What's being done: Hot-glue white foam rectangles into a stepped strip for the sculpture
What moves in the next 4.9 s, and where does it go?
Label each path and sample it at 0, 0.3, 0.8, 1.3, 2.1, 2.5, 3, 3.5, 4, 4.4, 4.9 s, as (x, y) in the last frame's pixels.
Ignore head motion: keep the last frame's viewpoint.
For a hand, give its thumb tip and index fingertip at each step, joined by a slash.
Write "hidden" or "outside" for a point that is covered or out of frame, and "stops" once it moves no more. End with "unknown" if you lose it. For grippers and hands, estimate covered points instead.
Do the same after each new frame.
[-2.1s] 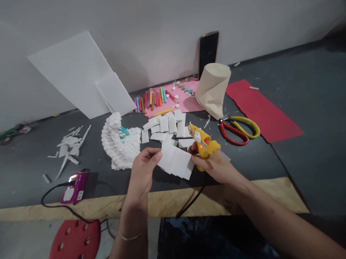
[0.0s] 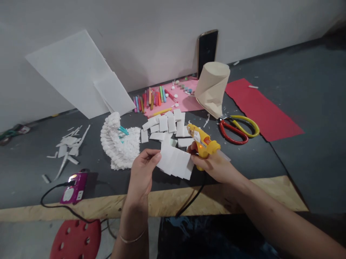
stepped white foam strip: (176, 161) (176, 162) (177, 163) (176, 162) (176, 159) (180, 167) (183, 168) (182, 168) (181, 164) stops
left hand: (161, 153)/(159, 154) (161, 153)/(159, 154) (164, 155)/(162, 155) (164, 153)/(162, 154) (167, 155)/(168, 154) (171, 159)/(172, 155) (177, 162)/(172, 153) (171, 158)/(169, 151) (168, 159)/(165, 148) (167, 157)/(164, 148) (165, 155)/(163, 147)

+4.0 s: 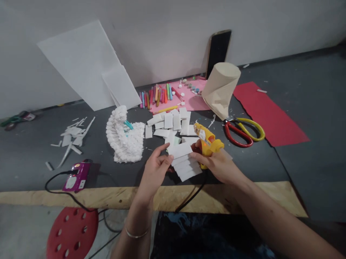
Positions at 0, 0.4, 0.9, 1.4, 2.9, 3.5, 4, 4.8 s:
yellow hot glue gun: (208, 140) (206, 141) (206, 142) (207, 141) (191, 168) (187, 170) (188, 171) (195, 167)
stepped white foam strip: (184, 160) (183, 159) (183, 160) (183, 158) (176, 152) (177, 156) (177, 157) (176, 153)
left hand: (172, 154)/(169, 144) (172, 153)/(168, 144) (170, 151)/(167, 143) (160, 143)/(162, 148) (174, 153)/(174, 147) (176, 156)/(175, 151) (176, 156)/(175, 151) (175, 153)/(175, 149)
right hand: (190, 152)/(194, 151) (189, 153)/(192, 151) (190, 154)/(193, 150) (190, 153)/(193, 148) (183, 177)/(186, 181) (179, 177)/(186, 181) (179, 178)/(188, 181) (185, 175)/(195, 180)

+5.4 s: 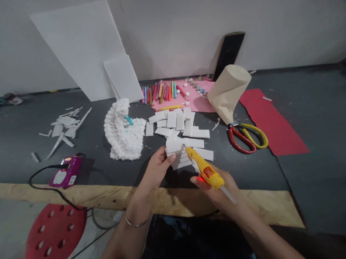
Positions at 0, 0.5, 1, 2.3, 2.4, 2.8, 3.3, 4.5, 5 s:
yellow hot glue gun: (204, 168) (206, 166) (204, 166) (196, 168) (192, 169) (190, 170) (209, 146) (205, 142) (196, 143)
stepped white foam strip: (180, 153) (179, 152) (179, 152) (178, 153) (179, 154) (178, 155) (188, 136) (189, 130) (190, 131)
left hand: (176, 154)/(177, 147) (176, 154)/(176, 147) (176, 154)/(177, 146) (178, 155)/(177, 149) (178, 155)/(177, 150) (177, 156)/(177, 149) (190, 135)/(186, 131) stops
right hand: (192, 176)/(201, 180) (193, 173)/(203, 178) (191, 174)/(201, 179) (183, 177)/(193, 180) (181, 179)/(191, 182) (179, 179)/(188, 181) (194, 155)/(201, 160) (191, 148)/(198, 152) (185, 150)/(192, 152)

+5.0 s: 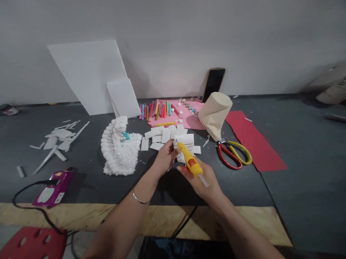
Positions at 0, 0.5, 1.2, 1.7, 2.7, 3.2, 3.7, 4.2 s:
yellow hot glue gun: (190, 160) (201, 158) (196, 159) (201, 158) (214, 153) (214, 151) (211, 152) (208, 153)
stepped white foam strip: (184, 147) (183, 147) (183, 147) (183, 147) (188, 158) (190, 156) (188, 158) (185, 159)
white foam rectangle: hidden hidden hidden hidden hidden hidden (158, 156) (157, 146)
left hand: (184, 150)/(181, 145) (184, 147)/(181, 144) (184, 147)/(181, 145) (182, 146)/(181, 142) (169, 154)/(166, 149) (170, 163)/(163, 161) (158, 156)/(154, 156) (157, 149)/(154, 149)
right hand: (180, 166)/(186, 168) (187, 163)/(193, 168) (183, 164)/(190, 168) (188, 163)/(194, 169) (195, 158)/(199, 157) (196, 157)/(200, 156) unknown

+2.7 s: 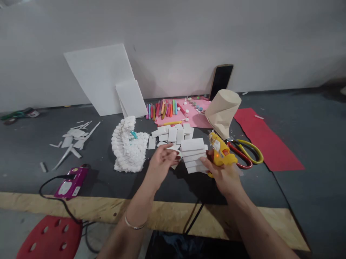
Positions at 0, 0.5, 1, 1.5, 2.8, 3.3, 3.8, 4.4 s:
yellow hot glue gun: (221, 150) (221, 149) (218, 150) (215, 151) (213, 151) (211, 152) stops
stepped white foam strip: (194, 155) (196, 154) (194, 155) (191, 157) (190, 158) (189, 161) stops
white foam rectangle: hidden hidden (165, 154) (163, 144) (171, 143) (180, 151) stops
left hand: (176, 152)/(173, 147) (176, 160)/(169, 158) (165, 153)/(160, 154) (163, 147)/(161, 147) (171, 142)/(167, 140) (181, 146)/(176, 147) stops

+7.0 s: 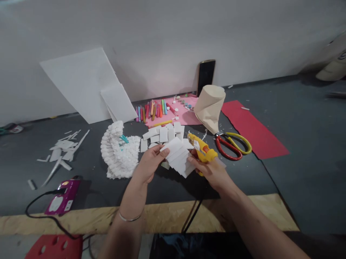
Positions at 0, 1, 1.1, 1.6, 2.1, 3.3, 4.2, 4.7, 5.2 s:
yellow hot glue gun: (202, 149) (204, 148) (205, 148) (204, 148) (200, 151) (209, 147) (207, 148) (212, 153) (189, 165)
stepped white foam strip: (180, 157) (182, 170) (183, 170) (180, 168) (179, 165) (185, 156) (178, 159) (174, 158) (174, 156)
white foam rectangle: (171, 147) (180, 156) (181, 156) (176, 154) (174, 150) (181, 142) (172, 145) stops
greenish foam rectangle: (165, 165) hidden hidden hidden hidden (166, 158) (151, 156) hidden hidden
left hand: (171, 149)/(171, 150) (173, 152)/(175, 164) (174, 153)/(175, 164) (173, 153)/(171, 160) (168, 149)/(168, 157) (166, 162)/(163, 159) (174, 153)/(176, 146) (172, 153)/(173, 146) (173, 154)/(172, 146)
right hand: (188, 157)/(188, 157) (189, 155)/(193, 155) (189, 155)/(193, 156) (190, 155)/(192, 158) (185, 161)/(189, 159) (193, 155)/(196, 153) (193, 152)/(194, 153) (201, 156)/(196, 160) (180, 172)/(185, 173)

